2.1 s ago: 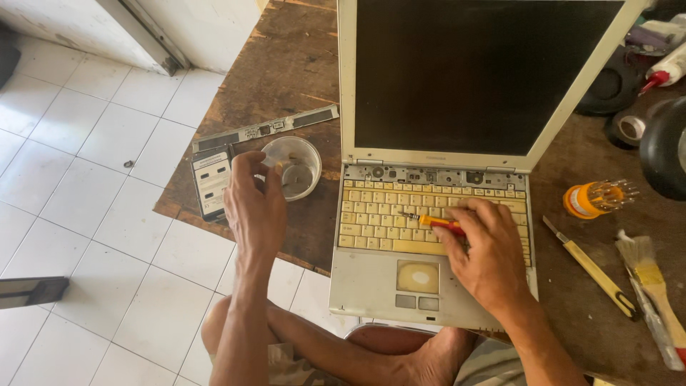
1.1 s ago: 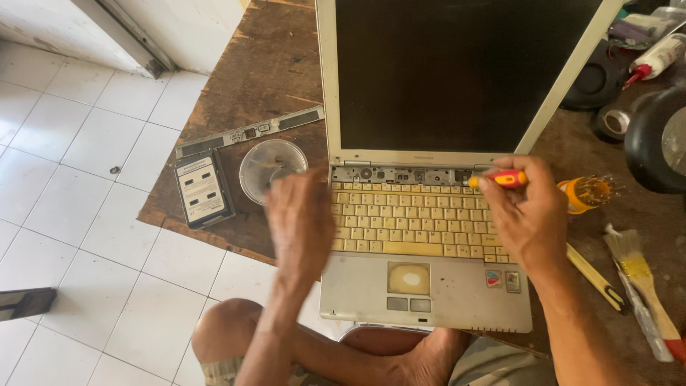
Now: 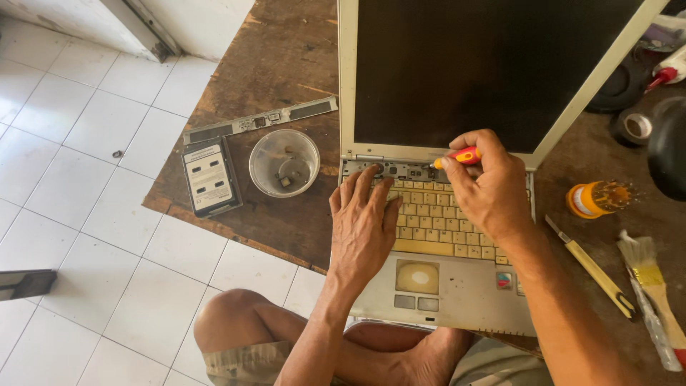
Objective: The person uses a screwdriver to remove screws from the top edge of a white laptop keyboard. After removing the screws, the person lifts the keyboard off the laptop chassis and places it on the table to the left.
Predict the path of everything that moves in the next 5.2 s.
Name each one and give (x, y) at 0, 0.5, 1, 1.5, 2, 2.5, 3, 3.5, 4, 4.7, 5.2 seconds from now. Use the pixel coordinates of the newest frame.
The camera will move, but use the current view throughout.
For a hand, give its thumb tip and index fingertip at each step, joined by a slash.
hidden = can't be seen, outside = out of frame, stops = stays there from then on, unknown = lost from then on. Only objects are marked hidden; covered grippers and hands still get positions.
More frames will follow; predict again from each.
red and yellow screwdriver: (458, 158) (466, 157) (456, 158) (438, 148) (445, 147) (449, 155) (450, 150) (447, 151) (448, 148) (445, 147) (451, 148)
left hand: (398, 199)/(391, 182) (399, 198)/(391, 182) (399, 199)/(391, 182) (400, 200)/(392, 182) (424, 177)/(419, 180) (426, 174)/(419, 177) stops
right hand: (446, 160)/(455, 146) (455, 156)/(465, 145) (440, 157)/(451, 149) (428, 157)/(426, 140) (435, 157)/(435, 141) (436, 141)/(450, 151) (435, 153)/(442, 138) (437, 163)/(439, 138) (421, 148)/(437, 146) (425, 158)/(436, 127) (434, 149)/(438, 135)

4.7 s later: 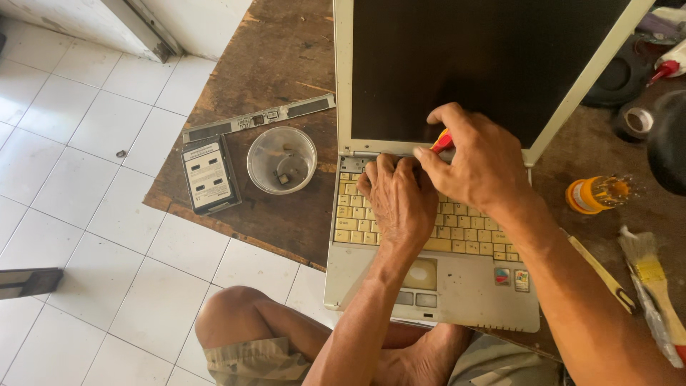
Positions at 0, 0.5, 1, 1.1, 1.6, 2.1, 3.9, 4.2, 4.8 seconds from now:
red and yellow screwdriver: (442, 143) (448, 143) (503, 171) (508, 180) (532, 215) (533, 217) (537, 208) (541, 189) (412, 150)
left hand: (425, 170)/(418, 176) (425, 168)/(418, 174) (410, 178)/(417, 176) (406, 193)/(417, 177) (399, 158)/(398, 158) (264, 164)/(257, 162) unknown
right hand: (422, 153)/(432, 122) (430, 145)/(434, 130) (489, 171)/(495, 164) (494, 179)/(500, 174) (523, 213)/(530, 205) (524, 214)/(532, 210) (533, 205)/(534, 203) (527, 196)/(538, 181) (403, 157)/(408, 140)

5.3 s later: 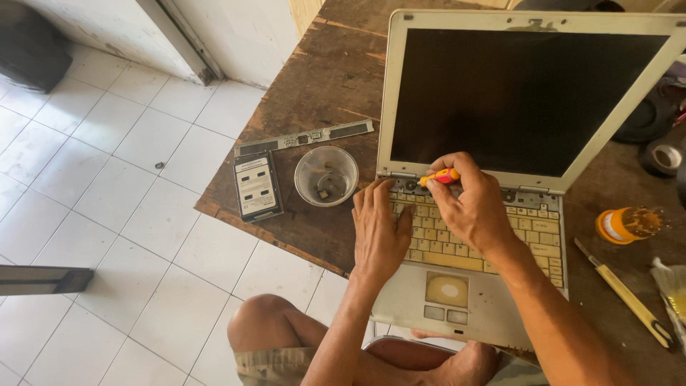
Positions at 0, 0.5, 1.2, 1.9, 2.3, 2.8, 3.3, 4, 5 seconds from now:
red and yellow screwdriver: (439, 177) (433, 178) (463, 187) (474, 192) (459, 192) (458, 198) (450, 183) (432, 174) (406, 171)
left hand: (410, 210)/(394, 183) (411, 209)/(392, 185) (401, 198)/(407, 189) (390, 185)/(393, 186) (409, 203)/(410, 198) (416, 215)/(418, 215) (412, 214)/(400, 178) (415, 208)/(400, 191) (411, 210)/(395, 188)
right hand: (431, 180)/(435, 168) (424, 181)/(429, 168) (457, 189)/(463, 176) (468, 191)/(479, 176) (454, 192)/(463, 177) (450, 200)/(457, 183) (434, 185)/(446, 172) (419, 175)/(429, 163) (400, 180)/(397, 167)

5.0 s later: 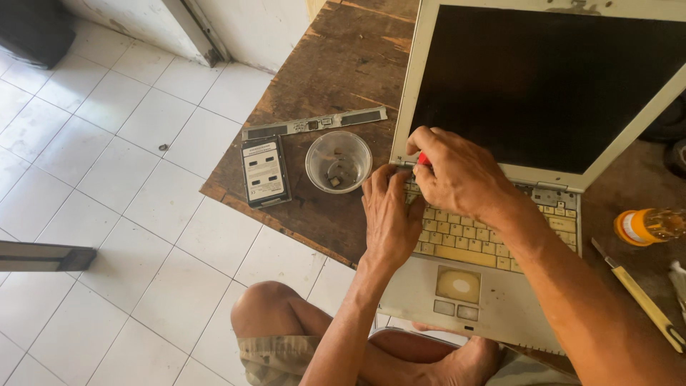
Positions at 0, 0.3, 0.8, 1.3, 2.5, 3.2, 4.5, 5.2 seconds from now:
red and yellow screwdriver: (423, 160) (426, 160) (435, 157) (430, 159) (436, 164) (439, 162) (462, 161) (510, 197)
left hand: (424, 201)/(409, 178) (423, 194)/(412, 181) (424, 193)/(411, 182) (424, 193)/(411, 183) (426, 190)/(411, 182) (422, 192)/(409, 184) (414, 183)/(413, 186) (465, 194)/(451, 184)
right hand: (417, 170)/(414, 156) (426, 171)/(422, 153) (425, 177)/(425, 148) (403, 147)/(425, 165) (418, 151)/(433, 164) (419, 169)/(427, 151) (452, 157)/(456, 148) (505, 189)/(504, 185)

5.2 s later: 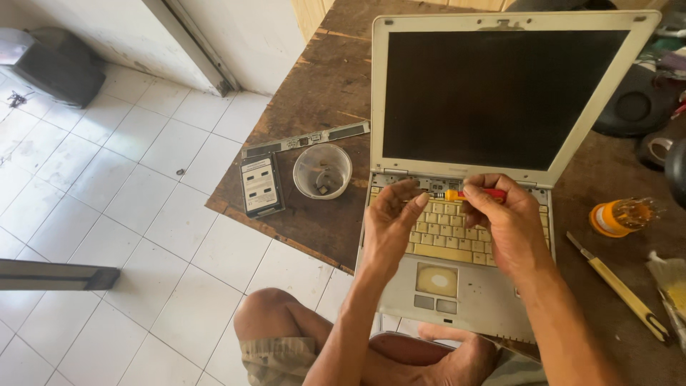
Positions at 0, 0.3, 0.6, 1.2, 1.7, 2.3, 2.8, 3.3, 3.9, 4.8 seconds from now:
red and yellow screwdriver: (472, 195) (454, 212) (474, 208) (450, 179) (431, 168) (407, 156) (416, 157) (416, 163) (418, 157) (419, 163)
left hand: (427, 193)/(419, 186) (423, 211)/(420, 205) (314, 177)/(319, 163) (417, 209)/(412, 191) (417, 212)/(412, 195) (416, 213)/(412, 198) (410, 199)/(411, 196) stops
right hand: (465, 187)/(467, 184) (465, 204)/(462, 207) (486, 208)/(485, 207) (444, 182)/(450, 177) (421, 169)/(430, 167) (401, 162)/(402, 154) (410, 171)/(408, 155) (400, 166)/(404, 156) (409, 164)/(411, 157) (415, 176)/(414, 153)

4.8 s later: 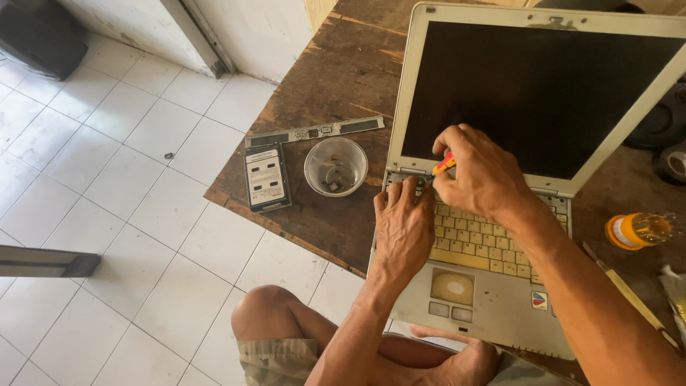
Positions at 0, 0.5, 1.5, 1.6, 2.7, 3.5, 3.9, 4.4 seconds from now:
red and yellow screwdriver: (444, 164) (451, 163) (452, 162) (453, 162) (514, 213) (517, 232) (519, 232) (619, 263)
left hand: (428, 203)/(429, 197) (428, 206)/(430, 199) (429, 205)/(430, 198) (428, 205)/(429, 199) (338, 175)/(339, 167) (333, 173)/(331, 171) (410, 211)/(407, 191) (426, 208)/(423, 180)
right hand: (439, 178)/(439, 153) (426, 159)/(445, 161) (443, 168)/(444, 149) (444, 169)/(444, 149) (506, 211)/(509, 201) (513, 229)/(517, 220) (513, 229)/(518, 220) (613, 251)/(625, 257)

